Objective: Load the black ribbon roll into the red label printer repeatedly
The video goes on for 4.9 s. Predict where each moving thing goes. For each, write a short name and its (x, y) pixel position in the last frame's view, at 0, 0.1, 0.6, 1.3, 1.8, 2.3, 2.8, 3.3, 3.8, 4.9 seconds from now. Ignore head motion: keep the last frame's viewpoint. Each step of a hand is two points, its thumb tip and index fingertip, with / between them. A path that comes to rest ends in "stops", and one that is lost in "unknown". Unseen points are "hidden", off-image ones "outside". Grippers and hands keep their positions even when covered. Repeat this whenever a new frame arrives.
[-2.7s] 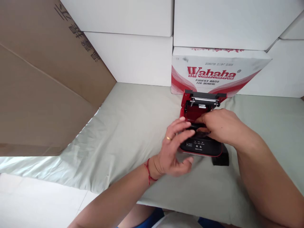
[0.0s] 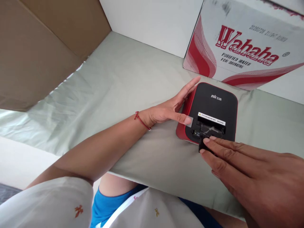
black ribbon roll: (209, 132) (209, 132) (211, 132) (212, 127) (210, 113) (265, 157) (250, 166) stops
black ribbon roll: (222, 154) (222, 154) (222, 154) (222, 154) (222, 154) (222, 154) (233, 124) (238, 128) (212, 114) (211, 130)
left hand: (195, 123)/(200, 79) (194, 123)/(200, 79) (192, 122)/(201, 80) (188, 123)/(199, 73) (188, 122)/(198, 75) (188, 121)/(199, 75) (188, 122)/(201, 75) (188, 121)/(200, 76) (188, 122)/(203, 76) (188, 118)/(196, 72)
right hand: (227, 175)/(195, 157) (224, 173)/(194, 155) (224, 171)/(196, 152) (213, 104)/(204, 104) (205, 114)/(199, 112) (259, 143)/(253, 138) (226, 121)/(218, 113) (234, 127)/(225, 116) (214, 114)/(206, 113) (250, 96)/(237, 84)

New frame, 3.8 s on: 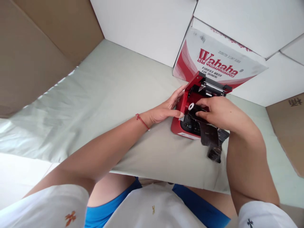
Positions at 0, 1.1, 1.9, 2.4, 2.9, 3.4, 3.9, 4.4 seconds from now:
black ribbon roll: (198, 112) (198, 123) (198, 123) (198, 130) (196, 130) (196, 131) (197, 120) (201, 113)
left hand: (181, 120)/(190, 84) (181, 117)/(184, 81) (181, 101)/(189, 100) (181, 120)/(191, 95) (181, 120)/(191, 88) (181, 120)/(184, 82) (182, 119)/(189, 85) (183, 117)/(190, 88)
right hand: (199, 112)/(193, 112) (220, 98)/(213, 91) (210, 119)/(198, 118) (208, 134)/(198, 130) (205, 133)/(195, 134) (204, 132)/(195, 134) (200, 112)/(194, 113) (201, 114)/(201, 111)

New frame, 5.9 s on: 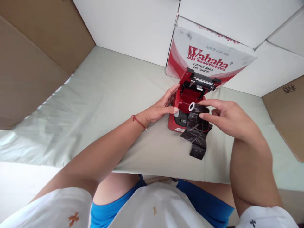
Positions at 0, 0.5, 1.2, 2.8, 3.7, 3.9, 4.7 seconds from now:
black ribbon roll: (199, 113) (192, 106) (190, 114) (193, 124) (193, 117) (193, 117) (188, 122)
left hand: (177, 113)/(183, 83) (177, 113)/(183, 84) (177, 114)/(184, 85) (187, 131)/(193, 130) (183, 124)/(186, 102) (179, 118)/(186, 102) (178, 111)/(177, 84)
right hand: (199, 114)/(194, 107) (193, 106)/(187, 102) (189, 108)/(184, 108) (220, 104)/(199, 99) (210, 117)/(197, 113) (208, 118)/(197, 113) (204, 136)/(191, 129)

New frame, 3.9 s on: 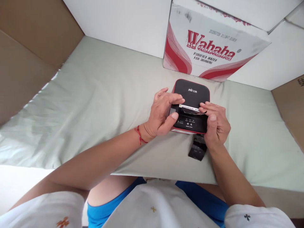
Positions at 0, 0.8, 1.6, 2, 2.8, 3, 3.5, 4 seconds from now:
black ribbon roll: (191, 111) (187, 122) (191, 121) (192, 122) (191, 114) (188, 109) (223, 135) (212, 144)
left hand: (176, 117)/(184, 98) (175, 109)/(174, 77) (175, 108)/(176, 77) (176, 110)/(176, 74) (175, 114)/(181, 82) (176, 113)/(181, 82) stops
right hand: (210, 117)/(197, 111) (204, 138)/(189, 130) (193, 133)/(188, 128) (196, 135)/(188, 127) (188, 107)/(184, 105) (190, 107)/(186, 101) (222, 130)/(222, 126) (207, 139)/(200, 136)

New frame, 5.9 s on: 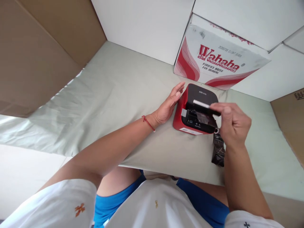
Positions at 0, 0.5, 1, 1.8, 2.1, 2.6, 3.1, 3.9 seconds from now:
black ribbon roll: (219, 144) (219, 144) (219, 144) (219, 144) (219, 144) (219, 144) (219, 144) (221, 138)
black ribbon roll: (201, 118) (201, 118) (201, 118) (201, 127) (201, 127) (201, 120) (196, 116) (194, 152)
left hand: (180, 93)/(188, 82) (187, 97)/(190, 86) (190, 104)/(193, 86) (185, 117)/(191, 80) (186, 116)/(192, 80) (184, 115)/(187, 80) (186, 113)/(191, 82) (187, 112)/(193, 82)
right hand: (222, 108)/(207, 108) (217, 116)/(202, 116) (215, 119)/(201, 118) (208, 134)/(199, 132) (207, 133)/(198, 132) (211, 115)/(203, 124) (196, 111)/(192, 109) (219, 130)/(217, 126)

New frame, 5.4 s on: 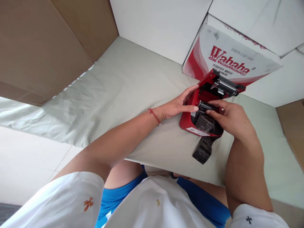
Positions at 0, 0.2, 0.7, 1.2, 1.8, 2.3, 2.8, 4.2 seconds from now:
black ribbon roll: (206, 111) (206, 112) (202, 120) (203, 119) (206, 115) (204, 114) (210, 121) (208, 125)
left hand: (196, 112)/(203, 86) (195, 113)/(202, 86) (197, 113)/(203, 87) (196, 101)/(195, 90) (208, 138)/(214, 135) (209, 141)/(211, 136) (207, 141)/(213, 138) (193, 102)/(198, 98)
right hand: (206, 111)/(204, 105) (206, 113)/(203, 110) (211, 123)/(205, 119) (204, 134)/(205, 126) (216, 133)/(210, 132) (217, 105)/(211, 96) (219, 121)/(210, 116) (208, 125)/(209, 115)

